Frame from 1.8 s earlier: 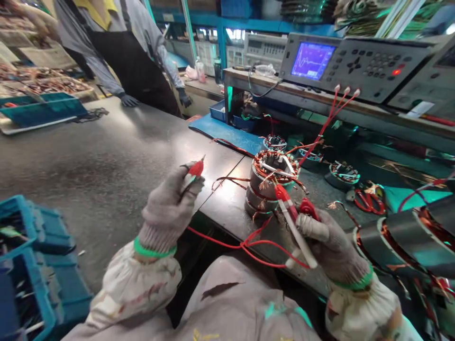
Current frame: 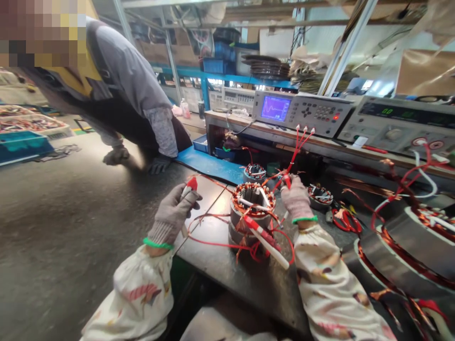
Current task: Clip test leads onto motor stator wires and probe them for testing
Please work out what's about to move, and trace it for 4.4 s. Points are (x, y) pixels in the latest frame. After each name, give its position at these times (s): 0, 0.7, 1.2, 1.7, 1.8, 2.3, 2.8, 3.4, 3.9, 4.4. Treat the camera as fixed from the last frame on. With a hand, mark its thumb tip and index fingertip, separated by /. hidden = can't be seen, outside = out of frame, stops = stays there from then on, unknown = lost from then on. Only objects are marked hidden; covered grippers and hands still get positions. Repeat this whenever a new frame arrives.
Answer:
red test clip with white sleeve: (191, 187) (199, 235) (202, 242) (201, 236) (201, 232) (201, 229) (194, 235) (203, 225) stops
red test clip with long white tube: (264, 239) (268, 248) (261, 255) (261, 255) (261, 255) (261, 255) (261, 255) (252, 266) (255, 272) (257, 269)
red test clip: (287, 181) (290, 250) (292, 246) (277, 196) (277, 194) (277, 196) (292, 216) (263, 258) (271, 273) hidden
left hand: (202, 189)/(197, 190) (209, 243)/(204, 244) (214, 249)/(207, 243) (215, 243)/(206, 240) (214, 242)/(205, 238) (214, 238)/(205, 236) (204, 241)/(202, 239) (210, 226)/(207, 227) stops
right hand: (284, 182)/(285, 176) (266, 268)/(263, 253) (280, 240)/(276, 243) (275, 195)/(277, 190) (276, 195)/(277, 190) (275, 196)/(276, 190) (278, 225)/(284, 224) (252, 271)/(247, 263) (259, 272)/(258, 266) unknown

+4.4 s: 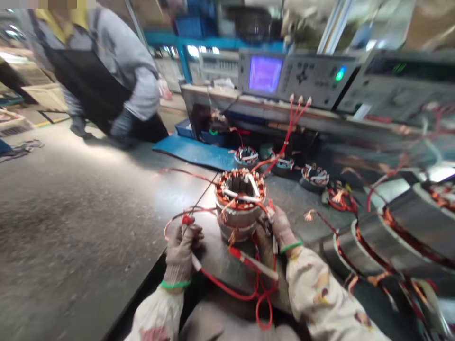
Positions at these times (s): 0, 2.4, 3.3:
red test clip with white sleeve: (187, 222) (168, 252) (171, 265)
red test clip with long white tube: (250, 261) (187, 248) (254, 286)
red test clip: hidden (181, 238) (186, 260)
short stack of motor stators: (240, 205) hidden (62, 133)
left hand: (195, 224)/(193, 223) (196, 244)/(195, 244) (201, 276)/(197, 268)

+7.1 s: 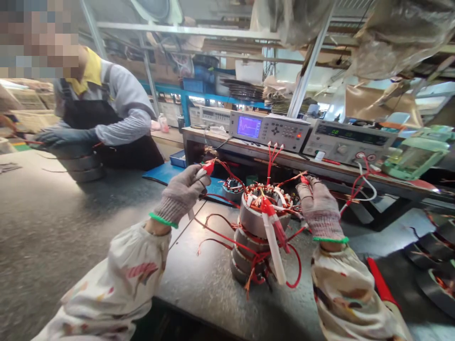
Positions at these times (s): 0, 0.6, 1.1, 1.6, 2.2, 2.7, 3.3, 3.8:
red test clip with white sleeve: (208, 169) (207, 169) (185, 218) (205, 200) (204, 200) (204, 202) (204, 202) (199, 233)
red test clip with long white tube: (272, 234) (272, 234) (270, 224) (267, 286) (254, 263) (254, 263) (254, 263) (237, 264)
red test clip: (305, 181) (305, 180) (289, 247) (283, 287) (308, 257) (301, 219) (300, 220) (249, 279)
left hand: (213, 177)/(207, 174) (211, 178)/(208, 175) (191, 226)/(187, 220) (211, 207)/(207, 210) (212, 207)/(208, 208) (214, 206)/(208, 208) (215, 204)/(209, 203) (200, 244)/(195, 235)
right hand: (301, 184)/(303, 180) (299, 182)/(303, 177) (266, 266)/(281, 233) (254, 300)/(261, 291) (291, 254)/(293, 238) (294, 216)/(294, 211) (291, 212)/(290, 209) (235, 289)/(237, 260)

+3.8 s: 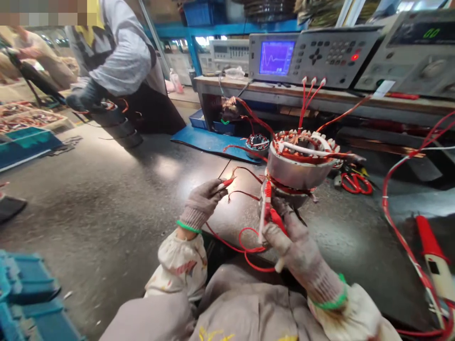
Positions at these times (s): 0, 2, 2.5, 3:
red test clip with white sleeve: (225, 184) (227, 172) (219, 207) (230, 199)
red test clip with long white tube: (266, 208) (287, 226) (294, 228) (296, 253)
red test clip: (278, 222) (320, 185) (320, 235) (306, 249)
left hand: (228, 192)/(222, 185) (238, 180)/(226, 177) (232, 211)/(226, 206) (238, 201)/(235, 202)
right hand: (265, 228)/(264, 206) (315, 184)/(312, 180) (303, 224)/(307, 212) (289, 256)/(284, 244)

